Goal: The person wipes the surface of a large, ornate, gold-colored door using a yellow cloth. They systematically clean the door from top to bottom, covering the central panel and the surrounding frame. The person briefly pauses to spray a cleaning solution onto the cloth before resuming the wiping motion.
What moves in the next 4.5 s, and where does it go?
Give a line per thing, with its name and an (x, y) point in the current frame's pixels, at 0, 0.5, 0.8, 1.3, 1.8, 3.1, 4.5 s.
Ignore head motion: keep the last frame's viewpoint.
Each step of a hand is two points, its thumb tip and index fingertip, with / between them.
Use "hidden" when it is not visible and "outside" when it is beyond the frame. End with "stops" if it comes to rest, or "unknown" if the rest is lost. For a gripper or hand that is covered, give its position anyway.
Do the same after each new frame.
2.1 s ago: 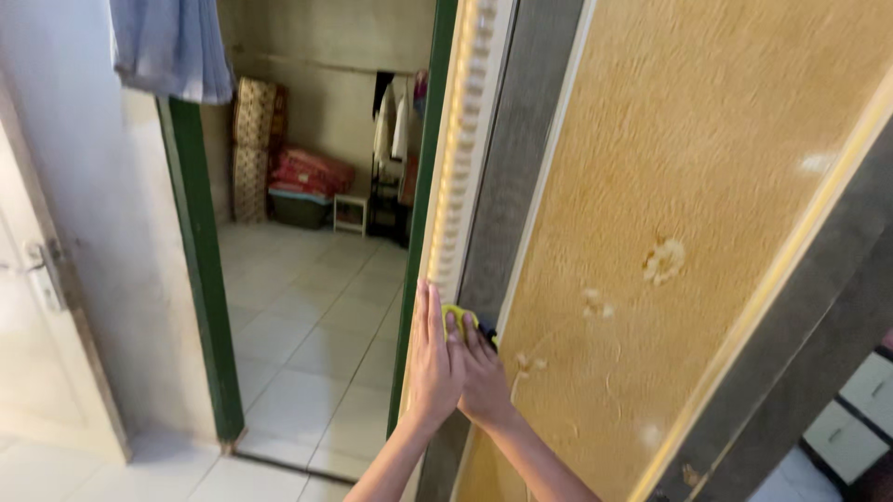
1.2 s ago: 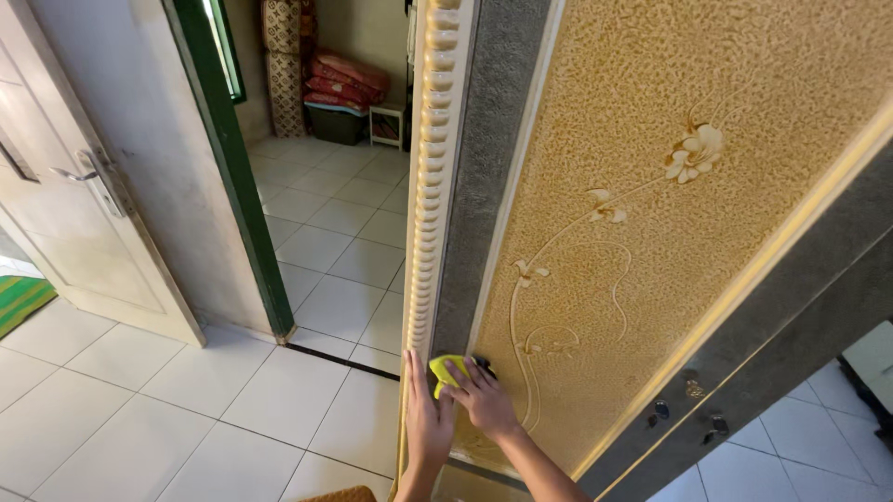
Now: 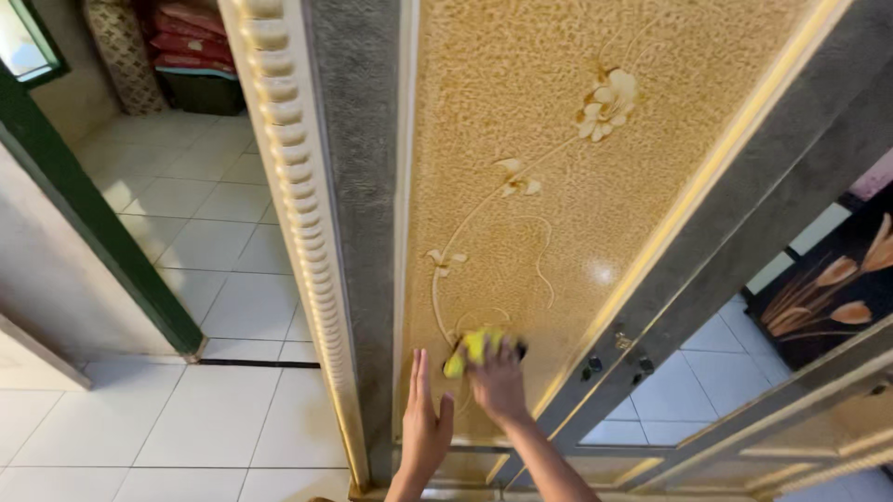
yellow and black cloth: (481, 350) (562, 303) (527, 368) (401, 469) outside outside outside
left hand: (446, 386)/(421, 345) (491, 395)/(473, 352) (482, 418)/(464, 379) (417, 472)/(374, 463) outside outside outside
right hand: (469, 364)/(460, 339) (539, 321)/(548, 298) (507, 383)/(533, 357) (415, 483)/(412, 438) outside outside outside

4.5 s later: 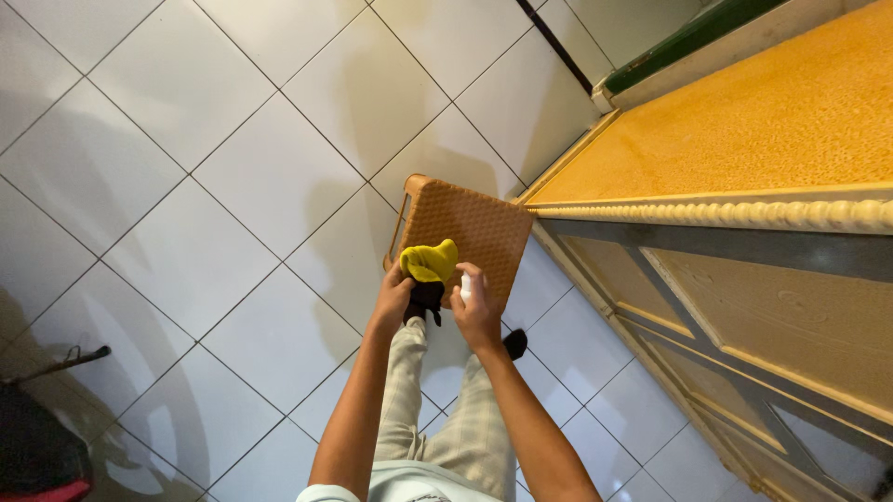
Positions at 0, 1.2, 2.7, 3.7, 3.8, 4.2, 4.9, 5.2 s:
yellow and black cloth: (428, 271) (426, 267) (397, 288) (636, 387) (706, 360) (827, 283) (824, 291) outside
small white spray bottle: (466, 289) (456, 289) (461, 270) (433, 248) stops
left hand: (416, 279)/(420, 254) (414, 278)/(421, 254) (385, 296)/(388, 272) (628, 355)/(645, 323) (644, 343)/(665, 301) (716, 315)/(738, 272) (779, 317)/(813, 265) (762, 305)/(763, 241)
right hand: (453, 287)/(460, 262) (444, 290)/(447, 266) (452, 284)/(465, 267) (641, 372)/(661, 360) (707, 374)/(733, 367) (753, 300)/(798, 270) (771, 297)/(810, 274) (846, 304)/outside

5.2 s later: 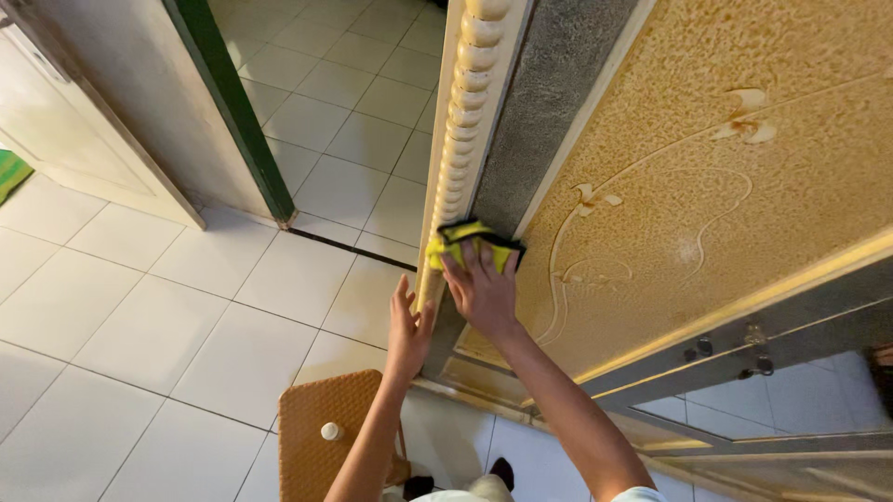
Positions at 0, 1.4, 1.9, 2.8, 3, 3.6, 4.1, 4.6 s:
yellow and black cloth: (473, 247) (471, 243) (484, 297) (589, 254) (531, 308) (631, 294) (698, 288) (545, 291)
left hand: (432, 307)/(405, 279) (414, 320)/(399, 298) (465, 302)/(463, 288) (491, 309)/(493, 281) (508, 313)/(511, 285) (518, 312)/(520, 284) (553, 315)/(544, 273) (548, 315)/(537, 275)
right hand: (450, 280)/(448, 256) (456, 278)/(448, 261) (477, 325)/(470, 314) (561, 267)/(582, 247) (510, 318)/(500, 294) (611, 292)/(656, 287) (669, 290)/(714, 274) (528, 302)/(516, 280)

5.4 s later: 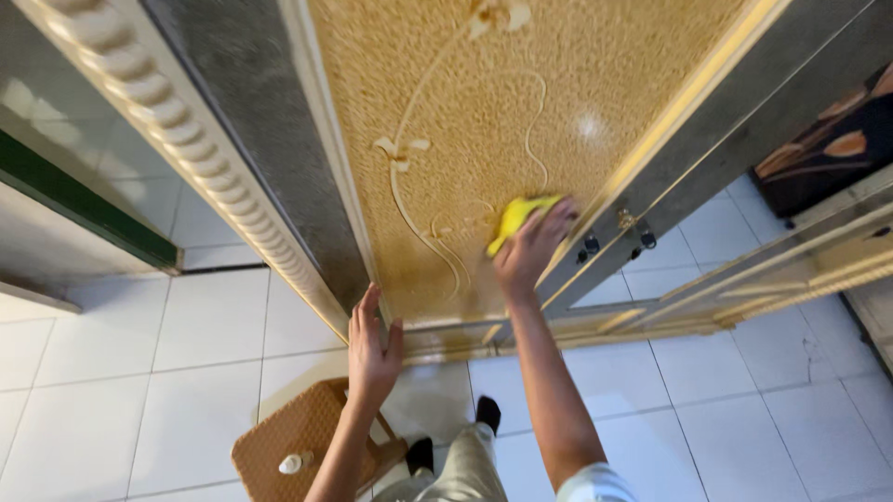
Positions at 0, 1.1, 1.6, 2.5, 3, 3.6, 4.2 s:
yellow and black cloth: (527, 220) (497, 291) (495, 275) (420, 288) (459, 305) (440, 308) (498, 308)
left hand: (395, 322)/(371, 287) (428, 369)/(408, 340) (421, 369)/(401, 342) (409, 372)/(390, 346) (387, 379)/(367, 355) (385, 380)/(367, 356) (412, 370)/(394, 346)
right hand: (512, 236)/(539, 213) (481, 292)/(515, 291) (482, 283)/(511, 268) (417, 299)/(399, 295) (456, 318)/(442, 312) (436, 315)/(428, 308) (500, 315)/(494, 308)

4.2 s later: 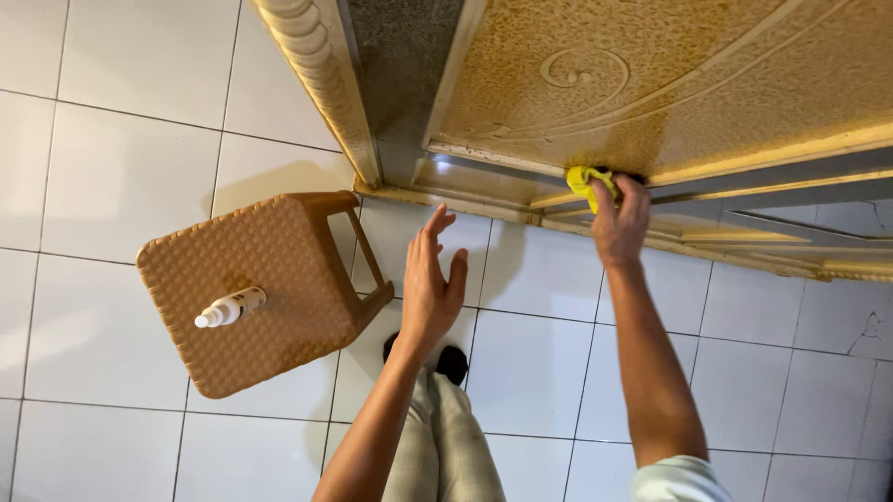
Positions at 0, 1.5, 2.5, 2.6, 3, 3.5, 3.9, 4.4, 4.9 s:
yellow and black cloth: (600, 185) (560, 130) (777, 52) (869, 42) (811, 66) (705, 168) (846, 214) (791, 192) (792, 187)
left hand: (460, 253)/(442, 206) (495, 280)/(473, 220) (546, 246)/(533, 167) (560, 243)/(553, 164) (620, 221)/(629, 145) (682, 207)/(693, 135) (695, 231)/(717, 163) (712, 254)/(730, 193) (685, 267)/(692, 210)
right hand: (597, 196)/(596, 183) (560, 151)/(528, 122) (740, 84)/(753, 27) (800, 85)/(884, 10) (762, 97)/(849, 26) (690, 191)/(753, 150) (875, 233)/(873, 219) (743, 187)/(780, 175) (734, 168)/(790, 162)

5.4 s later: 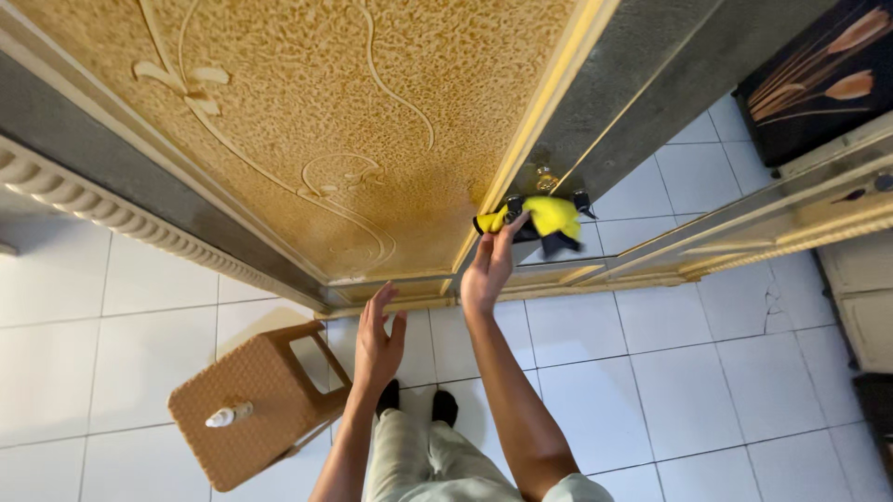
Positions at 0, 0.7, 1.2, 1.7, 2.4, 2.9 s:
yellow and black cloth: (537, 220) (516, 238) (516, 245) (511, 242) (432, 258) (420, 267)
left hand: (402, 312)/(390, 285) (404, 312)/(393, 285) (420, 309)/(409, 282) (428, 307)/(417, 278) (382, 327)/(367, 301) (414, 298)/(423, 266)
right hand: (484, 241)/(511, 223) (524, 237)/(533, 232) (530, 237)/(539, 235) (505, 239)/(518, 238) (417, 284)/(422, 253) (441, 288)/(429, 272)

